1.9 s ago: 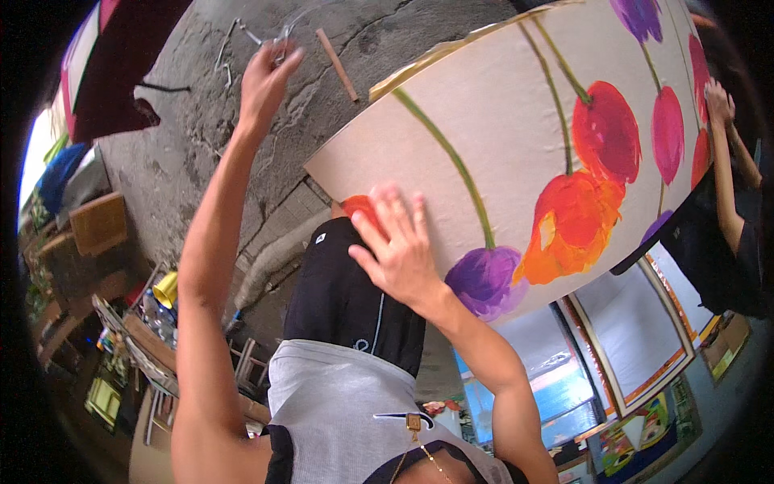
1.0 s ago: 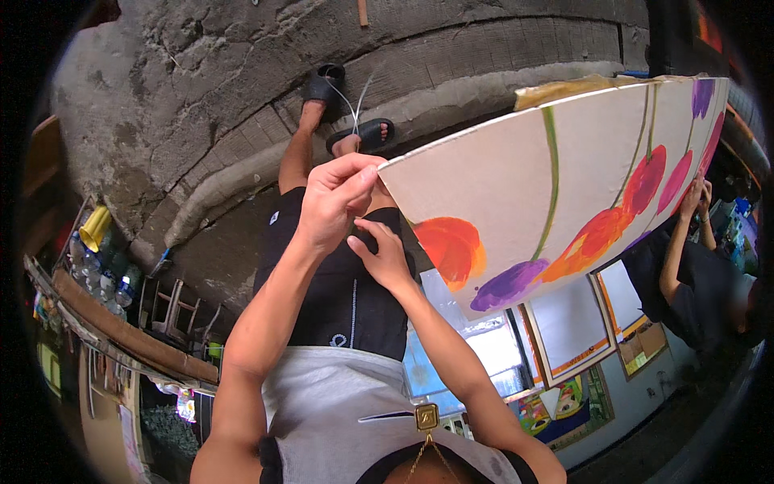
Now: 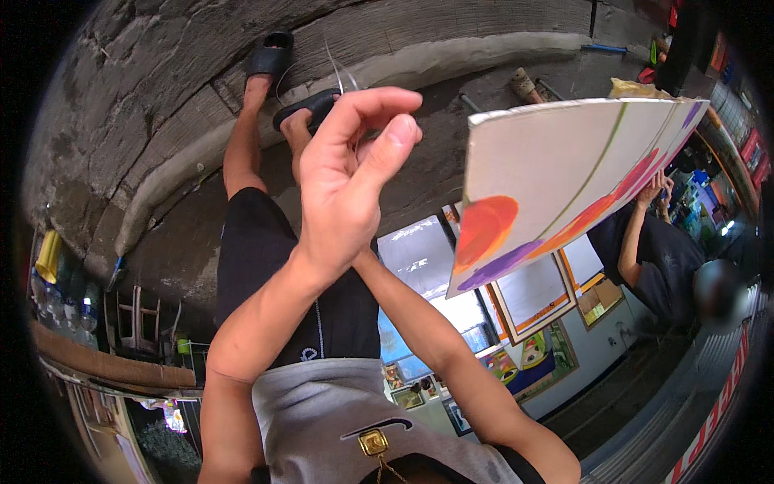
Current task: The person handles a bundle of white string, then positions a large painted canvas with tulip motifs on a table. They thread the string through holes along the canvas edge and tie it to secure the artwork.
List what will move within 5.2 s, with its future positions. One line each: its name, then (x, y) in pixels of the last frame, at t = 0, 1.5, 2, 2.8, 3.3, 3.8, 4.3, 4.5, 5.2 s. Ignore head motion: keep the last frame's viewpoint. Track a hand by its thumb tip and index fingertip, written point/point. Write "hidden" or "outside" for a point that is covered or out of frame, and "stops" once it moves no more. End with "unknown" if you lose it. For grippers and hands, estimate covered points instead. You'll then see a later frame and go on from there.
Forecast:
thin translucent white string: (341, 79) (411, 58) (409, 54) (407, 53) (405, 57) (277, 57) (233, 64) (252, 53) (319, 21)
large tulip painting canvas: (599, 175) (603, 144) (604, 145) (603, 151) (597, 162) (604, 179) stops
left hand: (407, 129)/(424, 111) (464, 192)/(454, 160) (465, 187)/(453, 158) (465, 187)/(451, 157) (470, 179)/(454, 150) (339, 105)/(345, 113) (237, 133)/(228, 132) (257, 107)/(249, 103) (325, 67)/(331, 63)
right hand: (317, 211)/(341, 179) (325, 217)/(344, 192) (325, 216)/(343, 194) (323, 216)/(340, 195) (319, 214)/(336, 193) (310, 194)/(327, 172) (303, 171)/(303, 168) (257, 198)/(272, 203) (284, 36)/(296, 33)

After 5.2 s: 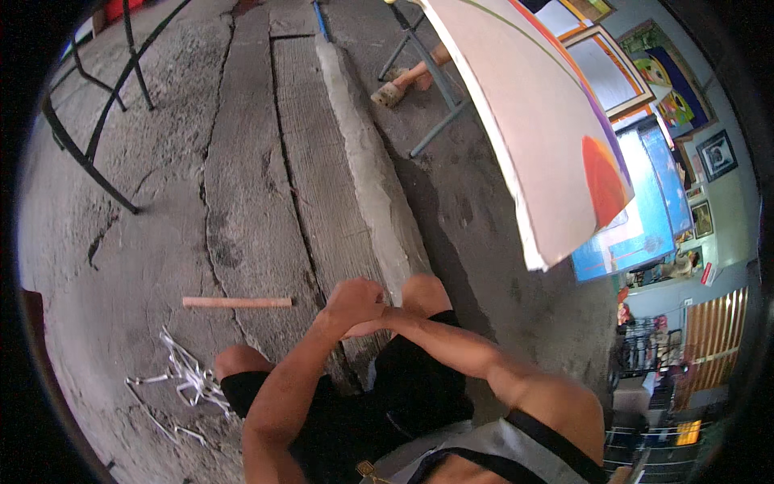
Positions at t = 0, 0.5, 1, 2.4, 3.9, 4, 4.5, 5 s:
thin translucent white string: (329, 309) (317, 265) hidden (437, 147) hidden hidden (315, 281) (294, 244)
left hand: (382, 304)/(377, 296) (366, 291)/(360, 285) (368, 292)/(361, 287) (461, 210)/(431, 131) (302, 253)/(291, 247) (304, 253)/(293, 248) (299, 251)/(288, 233) (307, 259)/(309, 248)
right hand: (340, 338)/(338, 325) (334, 322)/(329, 302) (335, 326)/(326, 301) (588, 230)/(569, 191) (592, 216)/(583, 191) (584, 220)/(574, 196) (346, 251)/(346, 243) (316, 321)/(310, 303)

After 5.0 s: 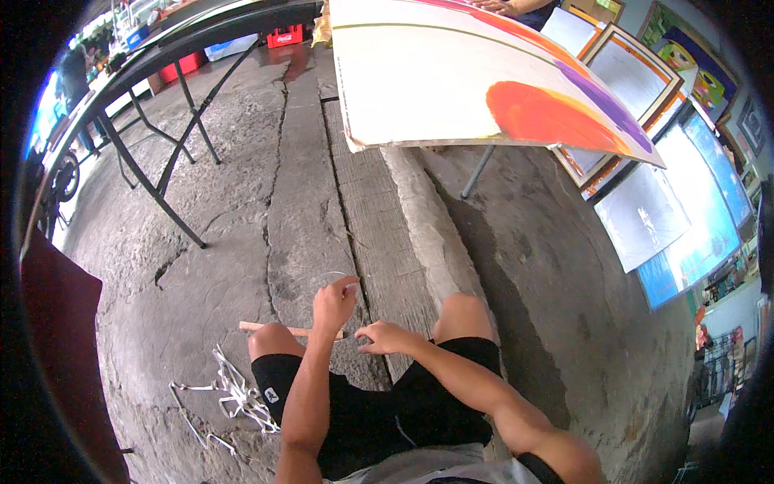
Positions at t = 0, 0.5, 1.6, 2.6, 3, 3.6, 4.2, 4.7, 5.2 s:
thin translucent white string: (339, 275) hidden hidden hidden hidden (357, 255) (466, 264) (483, 272) (469, 273)
left hand: (351, 289)/(354, 279) (333, 287)/(336, 281) (371, 276)/(366, 274) (382, 306)/(377, 302) (376, 300)/(379, 290) (362, 261)/(361, 248) (377, 153)/(382, 135) (378, 120)/(385, 117) (398, 122)/(401, 121)
right hand: (360, 350)/(357, 335) (467, 336)/(425, 244) (392, 303)/(392, 292) (382, 312)/(386, 306) (382, 310)/(383, 303) (479, 253)/(490, 236) (430, 125)/(419, 112) (432, 104)/(424, 92) (424, 109)/(407, 90)

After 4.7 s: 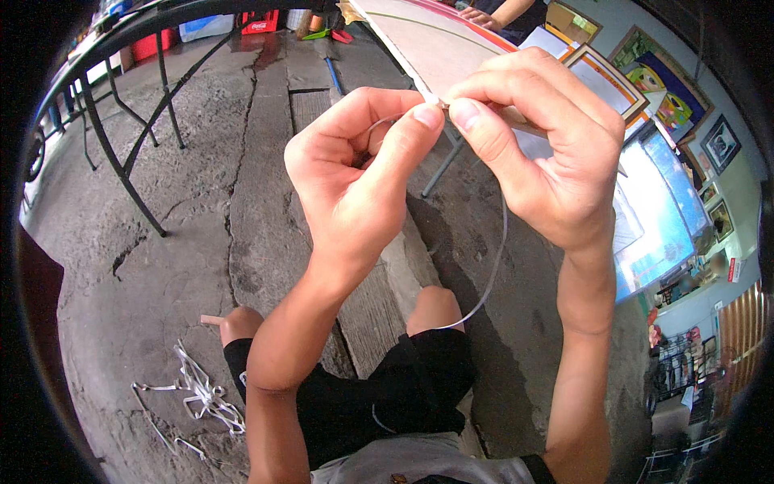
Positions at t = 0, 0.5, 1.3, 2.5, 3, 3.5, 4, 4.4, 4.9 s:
thin translucent white string: (502, 242) (492, 242) (474, 259) (485, 253) (490, 234) (495, 237) (508, 232) (507, 224) (508, 217)
left hand: (424, 109)/(425, 107) (441, 113)/(439, 113) (451, 115)/(446, 119) (432, 115)/(428, 123) (428, 119)/(427, 119) (422, 126)/(425, 130) (431, 113)/(431, 110) (426, 113)/(425, 107) (434, 116)/(433, 109)
right hand: (473, 104)/(469, 94) (470, 107)/(465, 90) (464, 91)/(474, 89) (444, 91)/(446, 102) (444, 84)/(441, 102) (441, 89)/(439, 109) (598, 13)/(600, 9) (582, 27)/(584, 11) (561, 47)/(555, 33)

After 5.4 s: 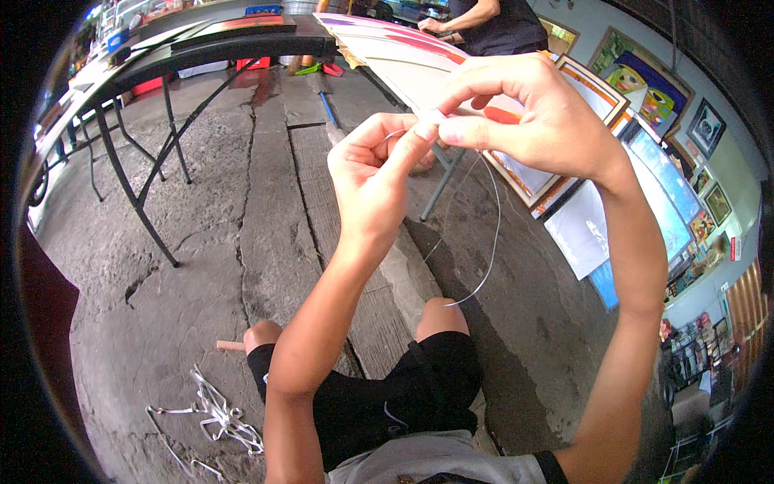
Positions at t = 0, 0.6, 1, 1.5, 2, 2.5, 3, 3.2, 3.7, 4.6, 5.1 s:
thin translucent white string: (497, 218) (490, 219) (493, 219) (487, 231) (483, 236) (492, 220) (486, 237) (477, 242) (426, 231) (337, 251) (344, 248)
left hand: (430, 126)/(433, 126) (429, 139)/(428, 138) (427, 136)/(430, 136) (418, 144)/(421, 147) (406, 143)/(410, 151) (412, 142)/(414, 146) (409, 155)/(412, 152) (410, 173)/(408, 156) (402, 218)/(399, 174) (355, 263)/(356, 236) (346, 269)/(341, 244)
right hand: (448, 131)/(443, 113) (440, 124)/(444, 123) (450, 122)/(449, 123) (441, 142)/(440, 133) (529, 37)/outside (525, 64)/(521, 52) (446, 167)/(440, 140) (440, 169)/(435, 143) (426, 162)/(428, 151) (434, 168)/(435, 156) (517, 435)/(497, 435)

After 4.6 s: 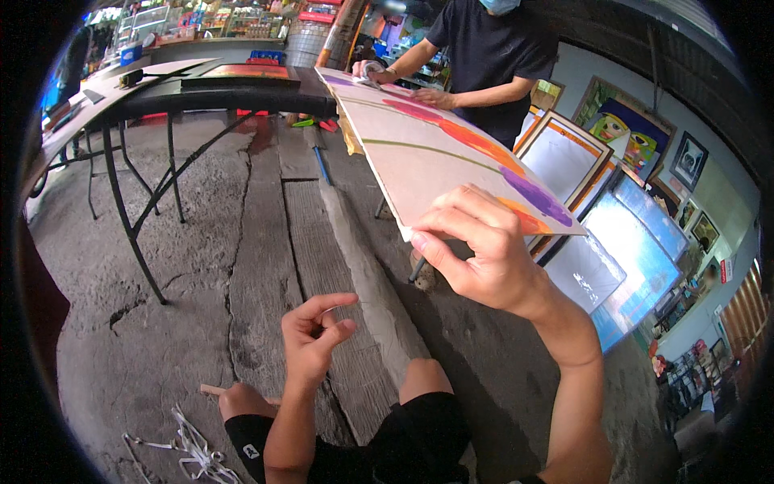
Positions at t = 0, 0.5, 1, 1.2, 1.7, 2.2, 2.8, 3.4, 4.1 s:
thin translucent white string: (331, 312) (339, 310) (326, 318) (327, 319) (318, 317) (322, 315) (323, 322) (336, 325) (341, 326)
left hand: (349, 325)/(350, 299) (340, 330)/(336, 306) (341, 331)/(337, 307) (338, 331)/(337, 309) (339, 329)/(337, 307) (337, 328)/(335, 306) (337, 332)/(334, 310) (350, 334)/(347, 315) (358, 334)/(354, 316)
right hand: (427, 239)/(428, 229) (509, 477)/(490, 478) outside outside outside (412, 429)/(422, 408) (394, 362)/(397, 358) (404, 369)/(408, 367) (403, 370)/(407, 368)

